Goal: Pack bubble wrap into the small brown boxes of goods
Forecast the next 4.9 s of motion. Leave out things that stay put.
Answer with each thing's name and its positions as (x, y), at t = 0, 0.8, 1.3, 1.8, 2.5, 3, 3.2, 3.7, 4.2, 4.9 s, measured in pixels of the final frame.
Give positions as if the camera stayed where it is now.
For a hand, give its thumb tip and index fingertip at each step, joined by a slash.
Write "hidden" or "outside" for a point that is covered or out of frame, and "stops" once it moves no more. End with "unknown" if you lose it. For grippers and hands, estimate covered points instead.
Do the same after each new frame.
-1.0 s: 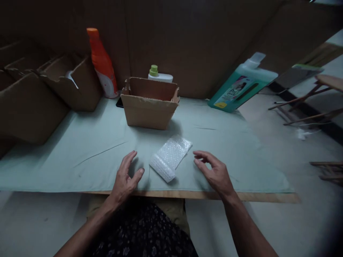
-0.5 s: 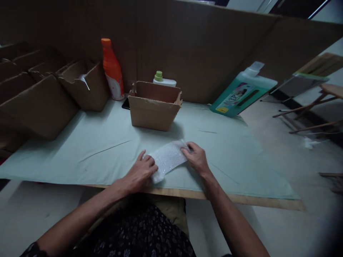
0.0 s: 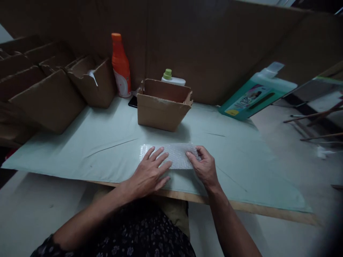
long bubble wrap strip: (171, 156) (169, 156) (155, 164) (154, 165) (146, 167) (145, 166) (145, 161) (145, 155) (147, 151) (157, 153)
left hand: (164, 174)/(168, 163) (141, 152)/(140, 147) (138, 192)/(139, 171) (124, 198)/(141, 188) (140, 181)/(144, 168) (138, 181)/(143, 169) (140, 179)/(142, 166) (136, 167)/(139, 161) (139, 154)/(140, 148) (154, 156)/(155, 149)
right hand: (188, 152)/(190, 152) (193, 153)/(196, 151) (165, 139)/(163, 131) (172, 200)/(160, 185) (159, 203)/(153, 191) (153, 184)/(149, 173) (153, 185)/(148, 175) (154, 175)/(150, 163) (151, 165)/(147, 153) (162, 159)/(156, 151)

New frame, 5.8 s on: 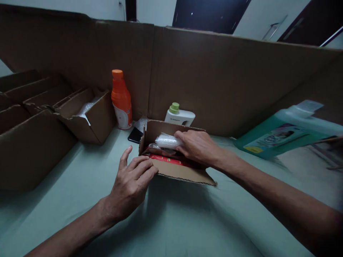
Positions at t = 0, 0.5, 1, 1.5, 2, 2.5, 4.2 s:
long bubble wrap strip: (168, 141) (175, 147) (174, 146) (178, 146) (186, 151) (59, 138) (59, 138)
small brown box of red packets: (174, 154) (176, 153) (174, 153) (175, 153) (176, 153) (176, 153) (26, 164)
left hand: (149, 172)/(159, 171) (148, 168)/(158, 168) (149, 167)/(157, 166) (149, 169)/(157, 169) (148, 169)/(157, 169) (144, 165)/(142, 144) (48, 206)/(10, 195)
right hand: (178, 146)/(178, 141) (186, 146)/(187, 149) (184, 150)/(185, 152) (191, 151)/(191, 151) (191, 153)/(189, 146) (214, 148)/(204, 141) unknown

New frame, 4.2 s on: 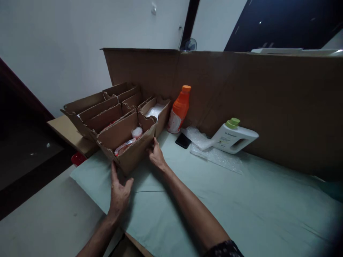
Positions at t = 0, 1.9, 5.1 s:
bubble wrap sheet: (155, 111) (169, 96) (206, 150)
left hand: (130, 174)/(114, 158) (169, 100)/(171, 99) unknown

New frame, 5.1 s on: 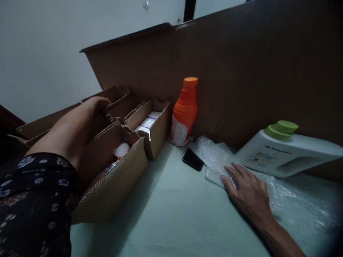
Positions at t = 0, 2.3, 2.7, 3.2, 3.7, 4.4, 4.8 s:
bubble wrap sheet: (228, 171) (227, 180) hidden hidden hidden hidden hidden
small bubble wrap piece: hidden (232, 165) (245, 188) hidden hidden hidden hidden
folded bubble wrap piece: hidden hidden (174, 141) (225, 159) (222, 160) hidden hidden
curled bubble wrap piece: hidden hidden hidden hidden hidden (226, 141) (215, 150)
right hand: (225, 175)/(224, 168) (236, 167)/(241, 162) (205, 184)/(242, 115) (218, 162)/(221, 159) (219, 166)/(228, 154) (227, 146)/(222, 131) (219, 162)/(218, 150)

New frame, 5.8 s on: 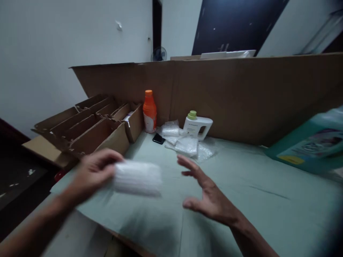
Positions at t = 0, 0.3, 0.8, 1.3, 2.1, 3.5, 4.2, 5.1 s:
long bubble wrap strip: (137, 178) (172, 220) (171, 213) (171, 213) (171, 213) (177, 219) (182, 220) (182, 220)
small brown box of red packets: (102, 141) (102, 141) (102, 141) (125, 165) (185, 161) (185, 158) (185, 158) (188, 150)
left hand: (115, 164)/(118, 161) (155, 211)/(162, 211) (103, 180)/(87, 170) unknown
right hand: (183, 198)/(182, 158) (176, 215)/(172, 202) (127, 141)/(116, 129) (141, 168)/(140, 174) (199, 188)/(201, 174) (186, 210)/(190, 207) (266, 256)/(275, 256) (202, 176)/(206, 166)

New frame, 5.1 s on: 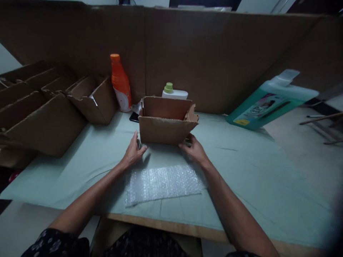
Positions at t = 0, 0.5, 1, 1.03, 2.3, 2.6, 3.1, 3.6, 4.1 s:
long bubble wrap strip: (162, 183) (162, 185) (152, 197) (153, 199) (159, 182) (158, 183) (153, 184) (154, 173) (155, 182)
right hand: (179, 145)/(182, 136) (191, 181)/(189, 171) (172, 162)/(167, 151) (170, 160)/(164, 148) (166, 214)/(158, 207) (167, 211)/(164, 199) (161, 208)/(159, 190) (155, 177)/(155, 170) (162, 182)/(159, 171)

